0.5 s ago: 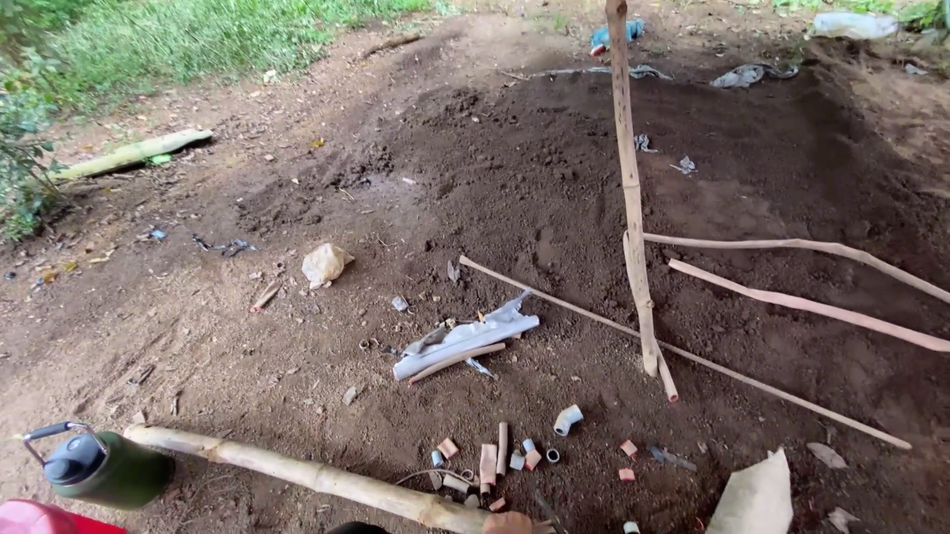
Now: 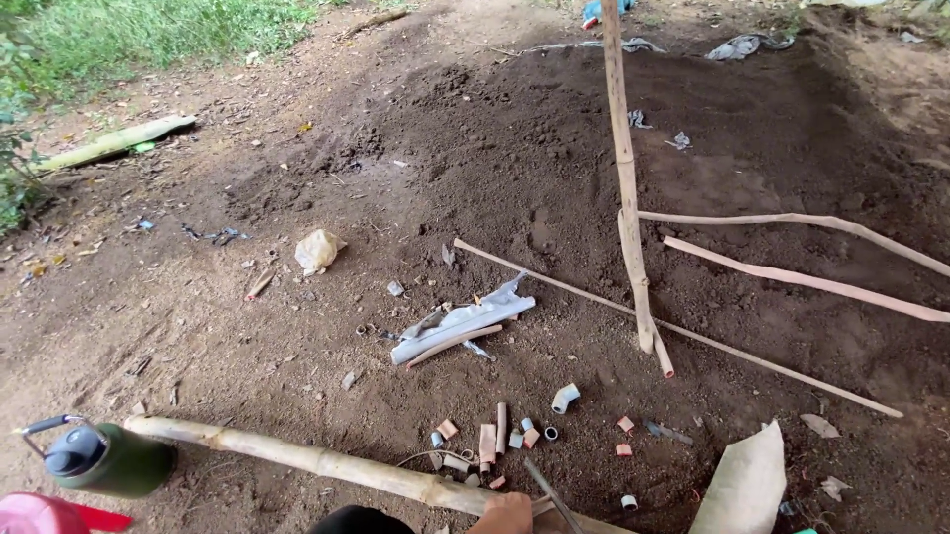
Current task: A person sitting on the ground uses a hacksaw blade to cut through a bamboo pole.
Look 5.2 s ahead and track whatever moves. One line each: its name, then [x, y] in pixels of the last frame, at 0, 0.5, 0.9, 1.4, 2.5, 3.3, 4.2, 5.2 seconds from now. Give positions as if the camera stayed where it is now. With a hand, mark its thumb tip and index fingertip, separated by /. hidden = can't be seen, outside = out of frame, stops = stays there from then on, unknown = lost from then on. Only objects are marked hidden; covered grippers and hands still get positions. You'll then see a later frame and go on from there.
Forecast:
long thin metal blade: hidden [560, 501] [564, 513] [588, 521] [566, 519] [566, 514] [581, 533] [579, 455]
short tan tube with red inside: hidden [536, 499] [534, 508] [534, 502] [531, 509] [533, 514] [533, 504] [543, 481]

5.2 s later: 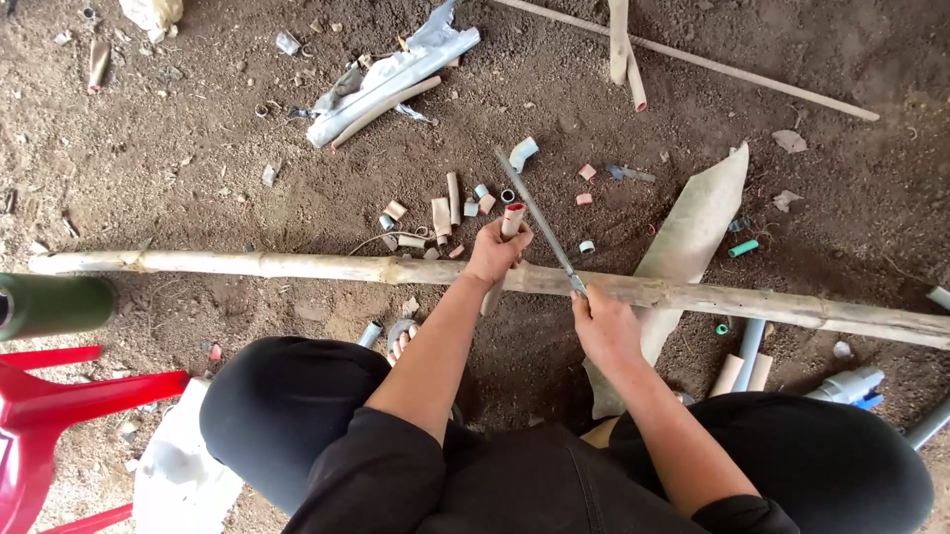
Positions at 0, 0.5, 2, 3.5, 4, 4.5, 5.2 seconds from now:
long thin metal blade: [539, 220] [533, 223] [531, 224] [535, 226] [543, 232] [531, 269] [527, 283]
short tan tube with red inside: [503, 249] [499, 234] [516, 237] [484, 316] [504, 338] [488, 276] [484, 282]
left hand: [532, 235]/[526, 236] [534, 237]/[513, 238] [532, 242]/[522, 240] [523, 277]/[515, 259] [522, 328]/[516, 336] [485, 293]/[476, 286] [471, 293]/[466, 291]
right hand: [572, 294]/[587, 318] [569, 294]/[584, 318] [571, 297]/[585, 313] [575, 299]/[585, 313] [583, 301]/[589, 313] [574, 320]/[582, 337] [574, 335]/[581, 352]

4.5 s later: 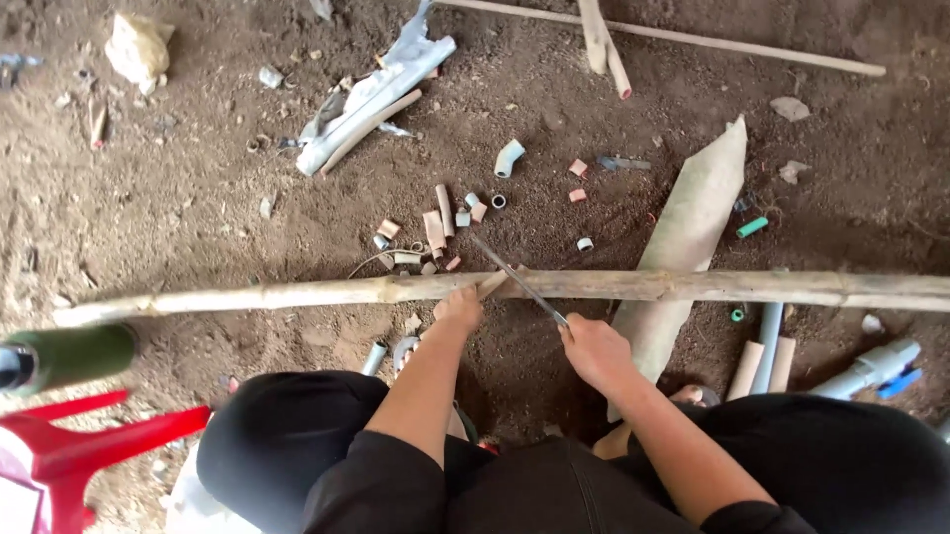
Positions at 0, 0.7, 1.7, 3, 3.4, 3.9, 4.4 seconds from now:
long thin metal blade: [518, 279] [516, 293] [498, 267] [522, 305] [497, 244] [520, 300] [521, 296]
left hand: [482, 305]/[474, 298] [466, 307]/[461, 305] [462, 309]/[457, 307] [468, 305]/[464, 304] stops
right hand: [565, 327]/[575, 343] [568, 342]/[576, 358] [542, 312]/[551, 332] [562, 348]/[563, 356] [530, 311]/[537, 310] [570, 345]/[574, 362] [552, 328]/[554, 341]

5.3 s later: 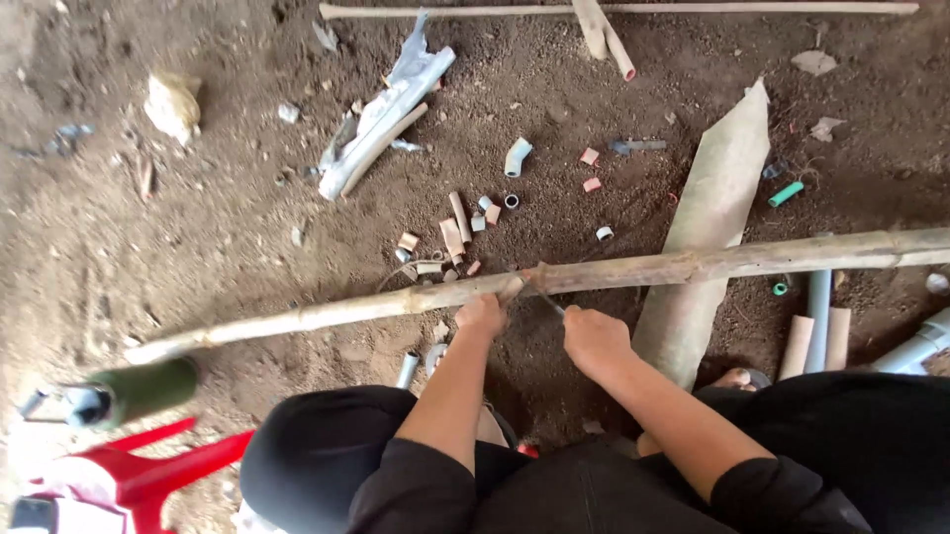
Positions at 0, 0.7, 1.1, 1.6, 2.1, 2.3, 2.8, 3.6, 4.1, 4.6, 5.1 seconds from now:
long thin metal blade: [543, 295] [539, 290] [526, 284] [521, 281] [530, 288] [530, 283] [522, 261] [540, 276] [539, 283] [538, 282] [531, 253]
short tan tube with red inside: [506, 292] [498, 291] [502, 290] [501, 289] [501, 286] [504, 290] [509, 298] [520, 284] stops
left hand: [499, 313]/[489, 312] [510, 314]/[487, 309] [498, 312]/[486, 307] [489, 313]/[486, 309] [489, 309]/[487, 310] [492, 310]/[492, 312] [508, 324]/[490, 316] [515, 299]/[508, 290] stops
right hand: [578, 322]/[576, 336] [574, 312]/[579, 337] [582, 320]/[585, 339] [576, 325]/[581, 340] [576, 325]/[584, 333] [586, 333]/[595, 337] [561, 309]/[572, 314] [588, 327]/[600, 333] [587, 333]/[599, 340] [591, 337]/[595, 347] [564, 300]/[572, 312]

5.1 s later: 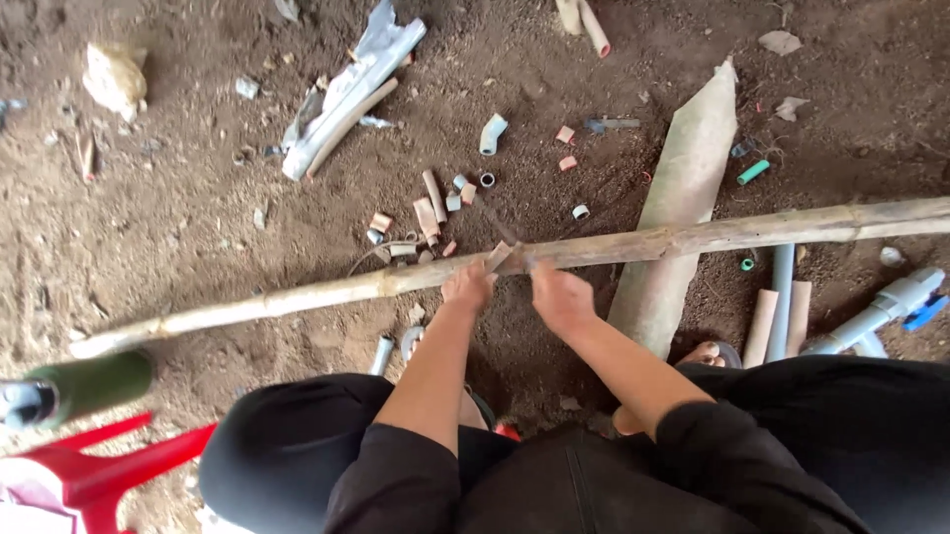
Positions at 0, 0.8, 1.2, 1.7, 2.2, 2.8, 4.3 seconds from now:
long thin metal blade: [505, 231] [514, 258] [519, 263] [526, 269] [517, 215] [513, 260] [515, 275]
right hand: [538, 279]/[545, 290] [572, 308]/[577, 323] [573, 312]/[576, 325] [571, 315]/[574, 324] [559, 280]/[570, 289] [570, 302]/[578, 315] [570, 310]/[577, 321]

